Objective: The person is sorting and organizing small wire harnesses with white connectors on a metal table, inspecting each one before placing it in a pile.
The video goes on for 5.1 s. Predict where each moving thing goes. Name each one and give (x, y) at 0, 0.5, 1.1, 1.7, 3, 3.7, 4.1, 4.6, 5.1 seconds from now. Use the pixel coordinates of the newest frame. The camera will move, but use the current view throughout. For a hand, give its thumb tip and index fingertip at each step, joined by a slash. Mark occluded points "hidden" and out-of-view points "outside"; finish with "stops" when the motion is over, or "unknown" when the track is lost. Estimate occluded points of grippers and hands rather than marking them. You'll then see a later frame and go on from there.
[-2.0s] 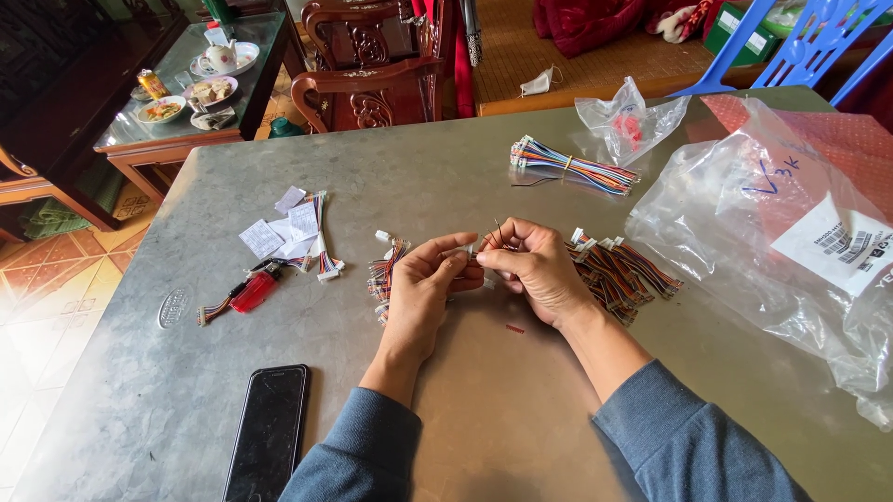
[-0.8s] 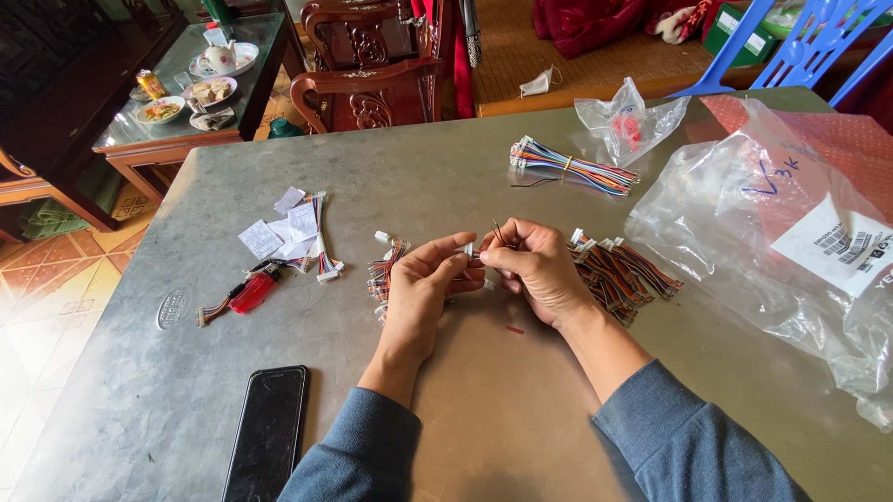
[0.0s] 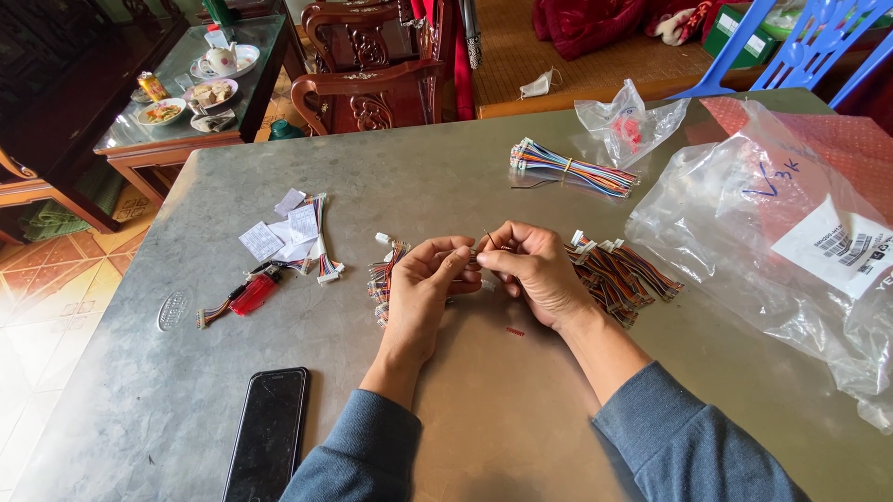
multicolored wire harness: (486, 252) (488, 253) (486, 254) (486, 254) (513, 254) hidden hidden hidden hidden
multicolored wire harness: hidden hidden hidden hidden (424, 292) (469, 270) (489, 254) (483, 232) (497, 233)
left hand: (466, 251)/(472, 241) (465, 258)/(471, 236) (465, 261)/(471, 238) (466, 259)/(472, 239) (339, 238)/(399, 238) (438, 235)/(456, 247) (470, 263)/(473, 250) (469, 255)/(475, 254) (483, 272)/(467, 252)
right hand: (477, 257)/(485, 257) (482, 260)/(489, 257) (481, 248)/(489, 244) (484, 259)/(493, 258) (495, 246)/(491, 251) (481, 236)/(481, 239) (500, 219)/(500, 219) (463, 247)/(469, 252) (475, 242)/(486, 257)

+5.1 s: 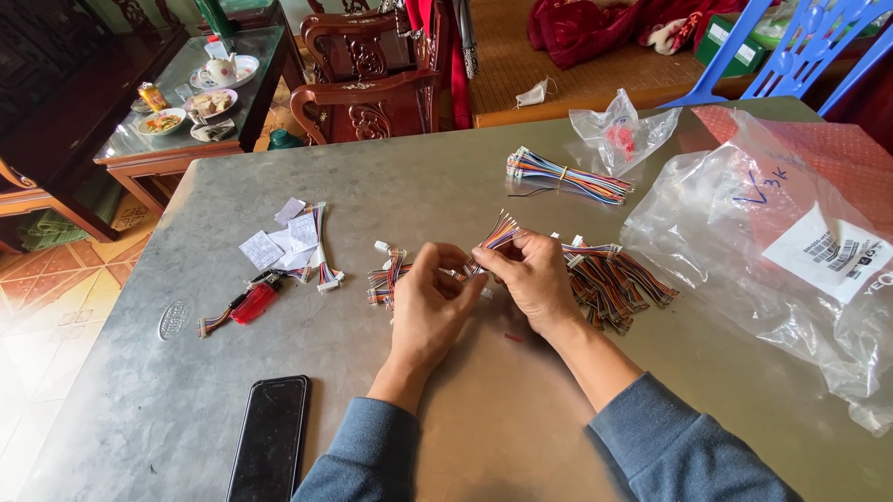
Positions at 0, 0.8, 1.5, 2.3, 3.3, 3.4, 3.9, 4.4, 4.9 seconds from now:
multicolored wire harness: (494, 241) (468, 240) (513, 241) (489, 253) stops
small white connector housing: hidden (484, 293) (483, 292) (449, 252) (453, 253) (454, 256) (456, 256) (462, 255) (464, 255)
left hand: (481, 279)/(464, 259) (455, 261)/(466, 260) (485, 300)/(490, 290) (450, 249)/(455, 241) (449, 256)/(456, 238) (452, 257)/(457, 234) (451, 253)/(459, 243) (461, 266)/(465, 238) (461, 268)/(465, 237)
right hand: (473, 250)/(484, 264) (472, 241)/(480, 251) (496, 232)/(498, 233) (472, 256)/(477, 252) (471, 263)/(474, 260) (471, 263)/(474, 260) (467, 259)/(469, 261) (478, 259)/(483, 256) (479, 267)/(485, 262)

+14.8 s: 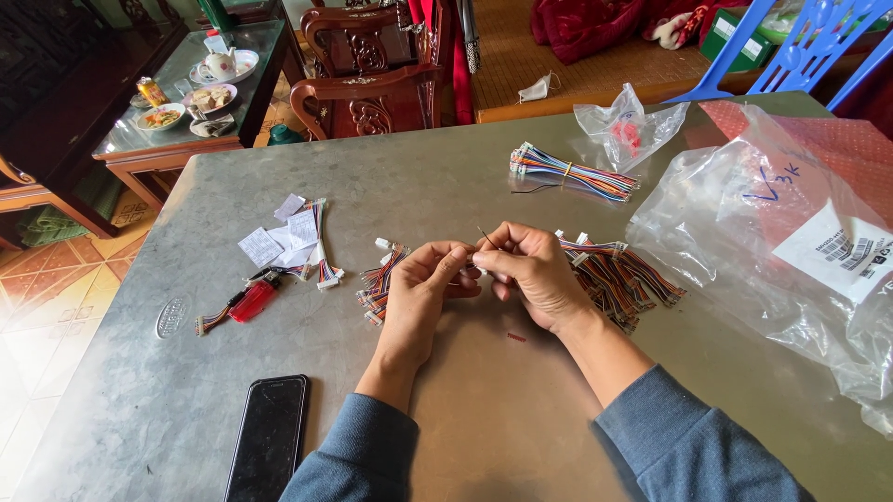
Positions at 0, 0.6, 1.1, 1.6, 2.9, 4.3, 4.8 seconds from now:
multicolored wire harness: (481, 255) (482, 258) (482, 257) (481, 257) (480, 259) (521, 258) (521, 258)
left hand: (463, 250)/(473, 250) (458, 252)/(467, 240) (460, 252)/(469, 240) (459, 253)/(468, 242) (462, 254)/(471, 245) (351, 237)/(395, 241) (353, 235)/(402, 241)
right hand: (476, 260)/(483, 256) (480, 260)/(489, 256) (478, 260)/(487, 259) (475, 253)/(482, 249) (481, 268)/(487, 265) (468, 276)/(459, 272) (438, 314)/(439, 305)

